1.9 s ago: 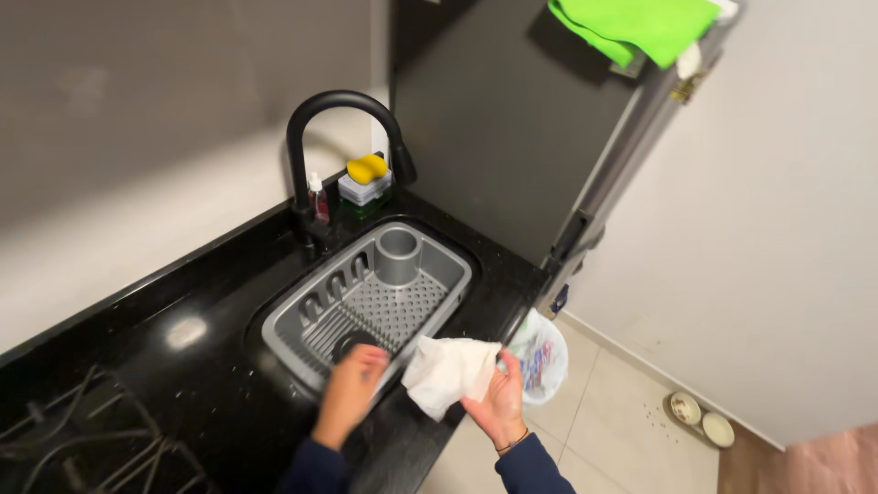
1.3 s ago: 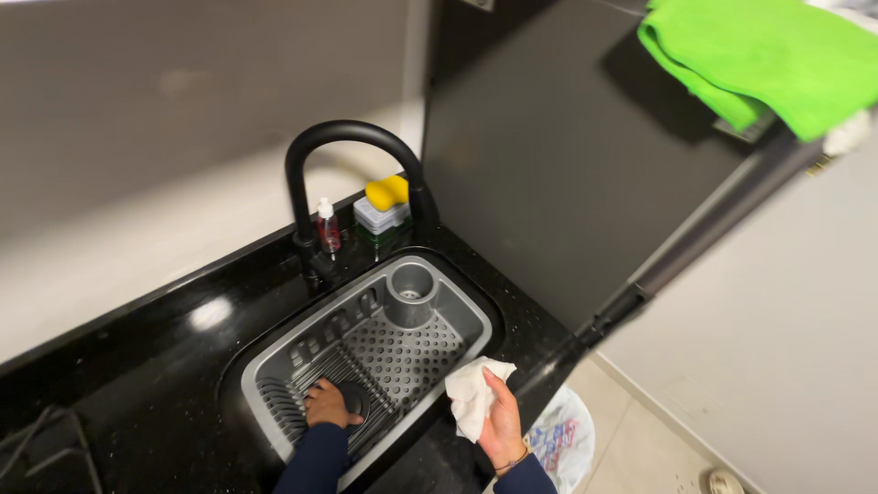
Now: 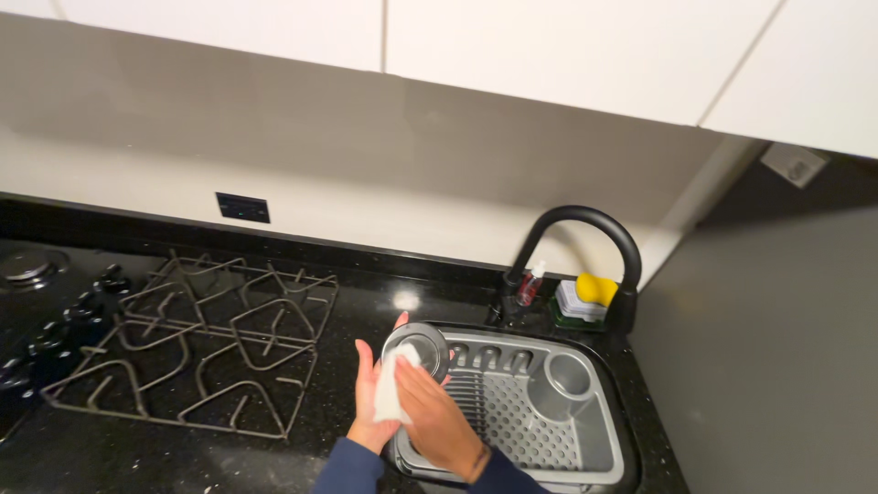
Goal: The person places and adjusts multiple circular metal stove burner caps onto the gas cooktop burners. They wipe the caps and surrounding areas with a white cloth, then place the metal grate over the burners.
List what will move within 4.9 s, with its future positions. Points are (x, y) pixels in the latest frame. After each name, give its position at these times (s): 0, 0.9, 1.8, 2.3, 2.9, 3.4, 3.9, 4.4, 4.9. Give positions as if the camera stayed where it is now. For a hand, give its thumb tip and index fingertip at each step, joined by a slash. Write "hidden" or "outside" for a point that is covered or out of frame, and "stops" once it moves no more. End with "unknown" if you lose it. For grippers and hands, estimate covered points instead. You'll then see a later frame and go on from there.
white cloth: (392, 387) (382, 346) (393, 387) (384, 385) (311, 429) outside outside outside outside
large round black burner cap: (416, 353) (407, 339) (378, 350) (380, 373) (265, 415) outside outside outside outside
left hand: (361, 338)/(408, 314) (352, 336)/(383, 306) (335, 344)/(360, 311) (303, 374)/(372, 332) (213, 425)/(237, 376) outside outside outside outside
right hand: (413, 403)/(391, 375) (391, 368)/(379, 339) (408, 420)/(377, 387) (374, 427)/(350, 395) (318, 441)/(305, 395) outside outside outside outside

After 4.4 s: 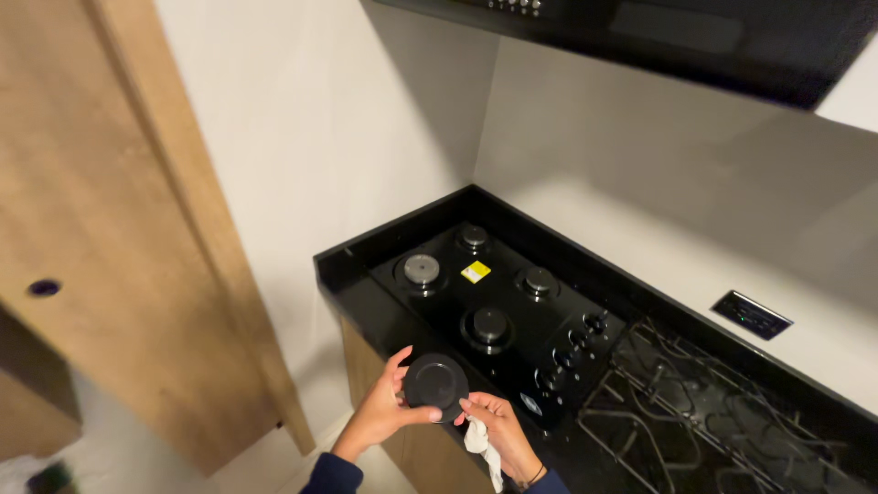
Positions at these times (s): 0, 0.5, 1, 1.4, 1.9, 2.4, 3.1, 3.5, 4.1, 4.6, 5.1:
white cloth: (481, 447) (444, 326) (431, 277) (435, 289) (436, 287) (435, 287) (545, 389) outside outside outside outside
large round black burner cap: (435, 387) (421, 294) (420, 265) (427, 274) stops
black metal stove grate: (693, 446) (693, 446) (693, 446) (693, 446) (693, 446) (693, 446) (693, 446) (693, 446) (693, 446) (691, 467) (703, 469)
left hand: (438, 410)/(412, 348) (414, 322)/(407, 274) (406, 283)/(416, 251) (412, 285)/(426, 258) (410, 282)/(425, 259) (410, 285)/(425, 260) (488, 302)/(502, 291) (574, 392)/(588, 380) (604, 439)/(595, 409) (603, 422)/(589, 421) (604, 411)/(605, 421)
right hand: (460, 400)/(458, 416) (419, 318)/(442, 289) (410, 279)/(437, 271) (416, 286)/(447, 280) (415, 284)/(447, 281) (414, 284)/(447, 281) (565, 398)/(567, 395) outside outside outside outside

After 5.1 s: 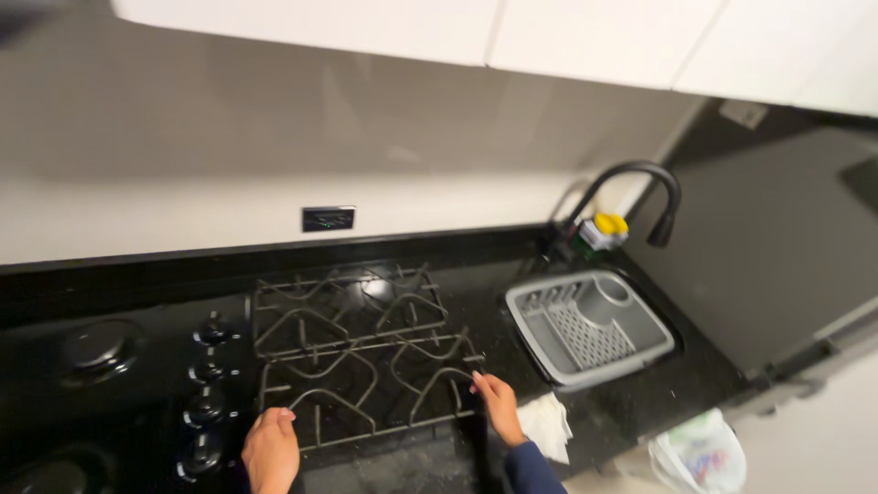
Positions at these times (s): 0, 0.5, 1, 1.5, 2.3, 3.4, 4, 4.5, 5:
black metal stove grate: (373, 388) (265, 374) outside outside outside outside outside stops
left hand: (282, 414)/(291, 415) (121, 429)/(139, 431) outside outside outside outside outside (291, 373)/(267, 346) (320, 364)/(284, 338)
right hand: (476, 372)/(472, 392) (409, 361)/(407, 385) (117, 449)/(121, 479) (79, 473)/outside (98, 484)/outside outside (232, 442)/(256, 423) (423, 338)/(449, 323) (421, 328)/(451, 299)

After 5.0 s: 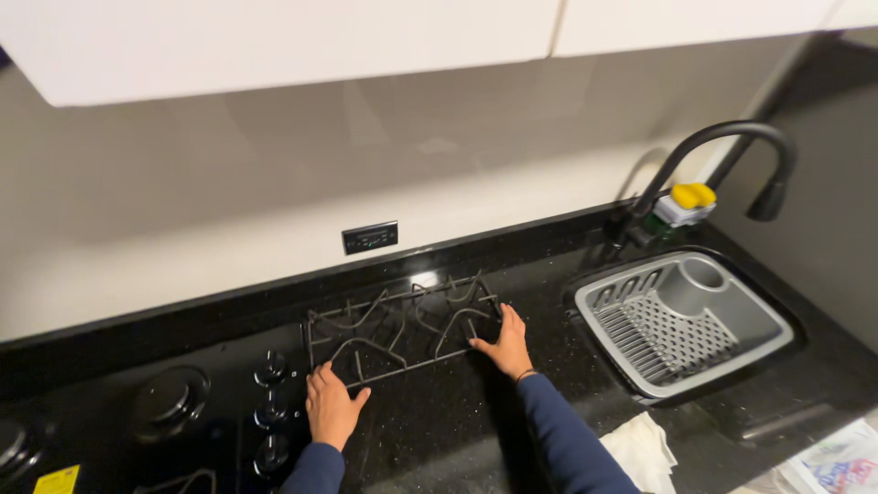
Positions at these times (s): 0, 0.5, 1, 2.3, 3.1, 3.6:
black metal stove grate: (405, 329) (406, 333) (370, 344) (41, 430) (68, 427) (65, 432)
left hand: (367, 390)/(327, 365) (355, 384)/(317, 367) (298, 407)/(248, 388) outside outside outside
right hand: (471, 341)/(502, 305) (471, 349)/(489, 321) (445, 357)/(471, 324) (113, 438)/(171, 391) (150, 434)/(199, 390) (150, 446)/(197, 400)

